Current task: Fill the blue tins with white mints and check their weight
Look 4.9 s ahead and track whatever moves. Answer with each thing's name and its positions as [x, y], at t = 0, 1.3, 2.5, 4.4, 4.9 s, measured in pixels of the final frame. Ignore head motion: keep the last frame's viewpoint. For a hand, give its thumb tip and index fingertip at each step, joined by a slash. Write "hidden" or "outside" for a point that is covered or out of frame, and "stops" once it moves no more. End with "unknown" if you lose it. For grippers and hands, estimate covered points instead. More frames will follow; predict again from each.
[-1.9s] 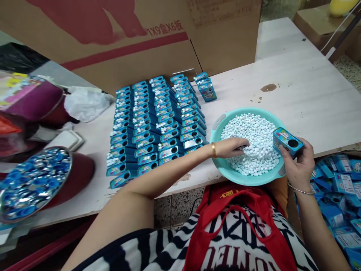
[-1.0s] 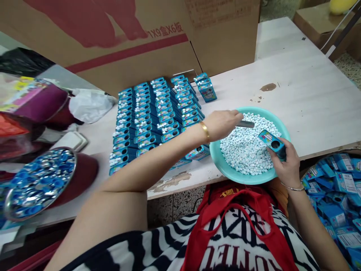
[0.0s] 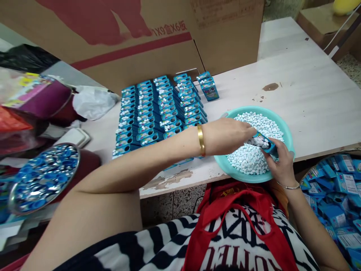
narrow metal scoop: [253, 140] [252, 142] [253, 153] [226, 90] [250, 134]
blue mint tin: [265, 145] [270, 144] [282, 140] [214, 97] [214, 97]
left hand: [241, 140]/[245, 141] [240, 144]/[245, 142] [246, 157]/[247, 153] [224, 99]/[221, 93] [244, 136]/[243, 135]
right hand: [266, 152]/[268, 139] [268, 151]/[272, 138] [276, 147]/[288, 135] [350, 172]/outside [326, 185]/[358, 193]

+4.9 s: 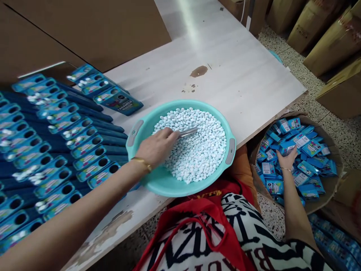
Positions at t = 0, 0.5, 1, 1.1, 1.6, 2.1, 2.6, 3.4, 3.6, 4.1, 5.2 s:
narrow metal scoop: [187, 133] [194, 161] [183, 152] [179, 151] [160, 148] [150, 137] [177, 138] [192, 156] [187, 154] [165, 151] [179, 155]
blue mint tin: [288, 148] [264, 149] [239, 150] [233, 145] [212, 144] [214, 139] [195, 160] [222, 127] [222, 129] [201, 143] [211, 133]
left hand: [176, 139]/[179, 137] [190, 168]/[200, 162] [175, 161]/[180, 151] [172, 162]/[176, 152] [145, 160]/[157, 148] [147, 153]/[141, 154] [171, 162]/[177, 145] [191, 163]/[196, 157] [175, 164]/[182, 156] [139, 156]/[155, 154] [161, 168]/[172, 160]
right hand: [276, 149]/[296, 146] [285, 151]/[263, 134] [260, 135]/[240, 131] [244, 136]/[238, 130] [219, 138]/[219, 133] [226, 135]/[219, 129] [201, 165]/[207, 142] [219, 137]/[232, 121] [217, 142]/[231, 126] [207, 152]/[200, 139] [212, 143]/[217, 130]

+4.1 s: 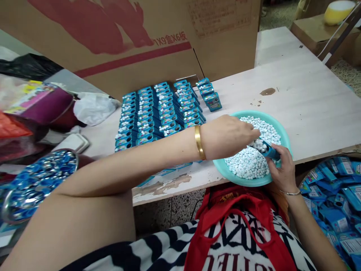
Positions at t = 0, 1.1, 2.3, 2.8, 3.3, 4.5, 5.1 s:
narrow metal scoop: [257, 145] [253, 151] [247, 158] [256, 141] [247, 127] [260, 142] [271, 146]
blue mint tin: [267, 149] [276, 144] [275, 144] [270, 146] [272, 145] [269, 147] [267, 152]
left hand: [244, 142]/[248, 144] [240, 156]/[246, 152] [245, 164]/[251, 160] [244, 142]/[248, 141] [238, 129]/[240, 127] [248, 139]/[251, 140] [258, 153]/[265, 142]
right hand: [268, 158]/[270, 145] [273, 152]/[282, 143] [271, 153]/[280, 143] [271, 154]/[275, 143] [271, 153]/[278, 142] [271, 154]/[274, 143] [266, 157]/[272, 146]

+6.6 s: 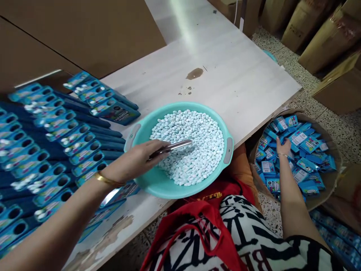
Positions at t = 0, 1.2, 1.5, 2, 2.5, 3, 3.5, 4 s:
narrow metal scoop: [175, 146] [196, 164] [201, 157] [167, 152] [157, 144] [152, 133] [198, 155] [157, 151]
blue mint tin: hidden [263, 147] [254, 141] [228, 150] [213, 148] [211, 145] [224, 131] [209, 138]
left hand: [168, 153]/[172, 150] [193, 169]/[203, 160] [195, 165]/[197, 154] [149, 168]/[162, 153] [131, 148]/[153, 145] [126, 143]/[141, 137] [194, 162]/[201, 156] [137, 165]/[151, 155]
right hand: [276, 136]/[283, 135] [272, 141]/[258, 134] [258, 147]/[253, 137] [225, 163]/[238, 141] [214, 159]/[225, 140] [211, 156]/[222, 138] [219, 146]/[230, 128] [210, 149]/[216, 135]

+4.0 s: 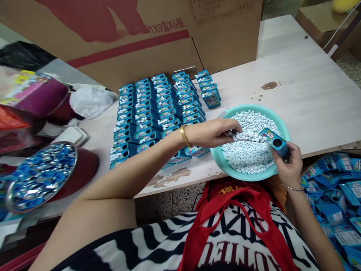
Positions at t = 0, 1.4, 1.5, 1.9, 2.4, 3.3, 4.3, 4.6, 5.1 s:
narrow metal scoop: [247, 136] [249, 148] [248, 140] [264, 141] [250, 144] [263, 142] [249, 152] [255, 139] [265, 136]
left hand: [234, 140]/[241, 137] [240, 151]/[243, 147] [238, 146]/[241, 142] [245, 139]/[250, 143] [243, 145]/[247, 146] [247, 139]/[256, 140] [239, 155]/[244, 151] [241, 142]/[247, 141] [256, 142]/[259, 139]

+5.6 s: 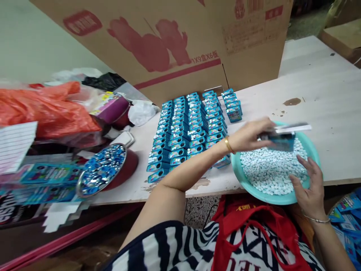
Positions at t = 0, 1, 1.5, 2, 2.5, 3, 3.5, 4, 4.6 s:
narrow metal scoop: [291, 128] [268, 149] [250, 153] [267, 171] [283, 165] [286, 165] [294, 159] [271, 160] [278, 158]
blue mint tin: [279, 141] [237, 122] stops
blue mint tin: hidden hidden outside outside [355, 199] [308, 178] [303, 177] [321, 170] [308, 170]
left hand: [275, 143]/[275, 134] [260, 151]/[261, 147] [245, 153]/[245, 153] [266, 176]/[267, 173] [275, 169]/[276, 164] [271, 166]/[275, 165] [276, 153]/[275, 151] [265, 163]/[271, 163] [263, 161]/[270, 158]
right hand: [290, 177]/[305, 160] [350, 196]/[358, 198] outside unknown

